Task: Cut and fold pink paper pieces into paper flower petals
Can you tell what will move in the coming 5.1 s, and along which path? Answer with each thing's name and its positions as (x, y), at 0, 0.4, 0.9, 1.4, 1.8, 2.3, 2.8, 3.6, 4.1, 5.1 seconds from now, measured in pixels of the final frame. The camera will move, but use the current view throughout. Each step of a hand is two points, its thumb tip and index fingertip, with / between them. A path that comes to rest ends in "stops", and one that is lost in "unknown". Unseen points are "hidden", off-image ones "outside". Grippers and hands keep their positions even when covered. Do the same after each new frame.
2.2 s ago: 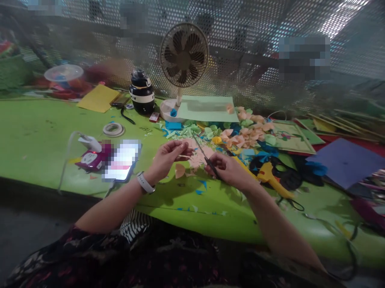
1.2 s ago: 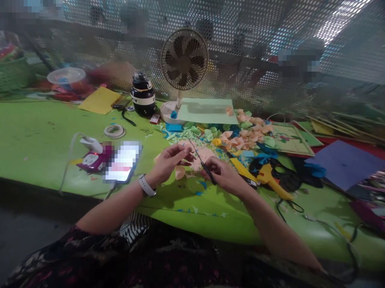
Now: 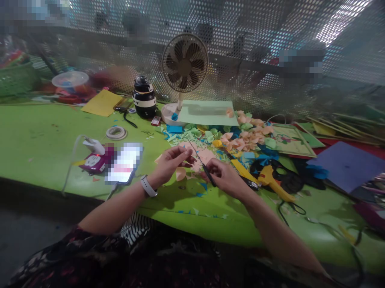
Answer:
black-handled scissors: (205, 167) (204, 167) (205, 168) (206, 167) (206, 168) (206, 168) (206, 168) (206, 168) (206, 168) (235, 149)
right hand: (195, 174)/(209, 174) (196, 173)/(209, 174) (196, 174)/(210, 174) (198, 172)/(210, 174) (197, 174)/(209, 175) (197, 174)/(210, 175) (197, 174)/(210, 175) (198, 175)/(209, 175) (197, 175)/(210, 176) (224, 150)/(234, 154)

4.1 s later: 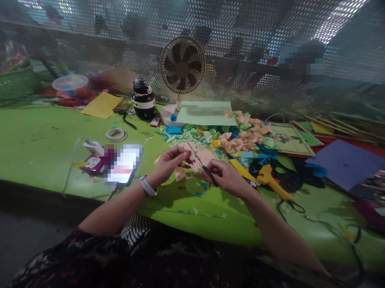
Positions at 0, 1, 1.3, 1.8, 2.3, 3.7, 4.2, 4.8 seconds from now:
black-handled scissors: (205, 168) (234, 149) (237, 144) (240, 144) (234, 152) stops
rounded pink paper piece: (192, 156) (189, 151) (188, 151) (191, 152) (184, 150) (180, 150) (189, 153) (193, 157)
small folded pink paper piece: (180, 174) (180, 174) (180, 174) (180, 174) (180, 174) (187, 164) (197, 165) (200, 166)
left hand: (191, 153)/(188, 156) (185, 146)/(185, 150) (183, 146)/(186, 150) (189, 155)/(190, 151) (184, 146)/(183, 145) (183, 142)/(183, 148) (193, 158)/(192, 153) (197, 160)/(199, 154)
right hand: (196, 175)/(209, 175) (222, 150)/(232, 153) (229, 146)/(238, 150) (238, 145)/(243, 148) (233, 153)/(238, 153) (193, 164)/(186, 163) (199, 171)/(196, 172) (198, 170)/(204, 177)

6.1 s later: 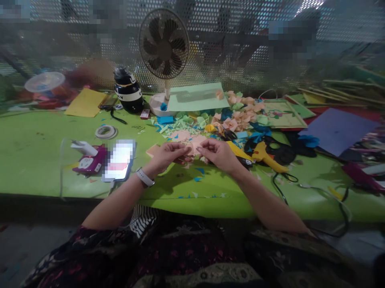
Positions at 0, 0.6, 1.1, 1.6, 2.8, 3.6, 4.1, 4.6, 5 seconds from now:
rounded pink paper piece: (186, 152) (186, 154) (188, 156) (190, 154) (182, 146) (183, 145) (169, 125) (166, 121) (198, 167)
black stapler: (242, 162) (242, 162) (242, 162) (242, 162) (242, 162) (242, 162) (242, 162) (224, 160) (211, 146)
left hand: (192, 149)/(189, 152) (193, 150)/(191, 154) (194, 152)/(193, 155) (194, 154)/(191, 156) (188, 146)/(183, 147) (186, 144)/(182, 146) (170, 128)/(167, 131) (167, 127)/(166, 129) (195, 166)/(192, 168)
right hand: (195, 149)/(199, 151) (195, 150)/(198, 153) (195, 153)/(201, 156) (195, 152)/(199, 156) (246, 134)/(247, 136) (246, 148)/(245, 148) (229, 138)/(228, 140) (223, 161)/(222, 156) (215, 142)/(211, 138)

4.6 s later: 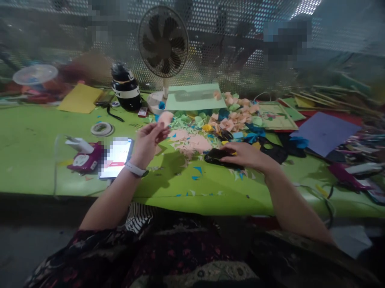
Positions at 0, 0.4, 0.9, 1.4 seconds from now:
rounded pink paper piece: (165, 119) (196, 165) (187, 146) (192, 156)
black stapler: (223, 158) (211, 144) (210, 152) (211, 167)
left hand: (166, 126)/(165, 128) (194, 164)/(190, 166) (185, 146)/(183, 148) (190, 158)/(189, 160)
right hand: (220, 160)/(219, 155) (213, 141)/(209, 137) (212, 150)/(208, 144) (210, 165)/(206, 158)

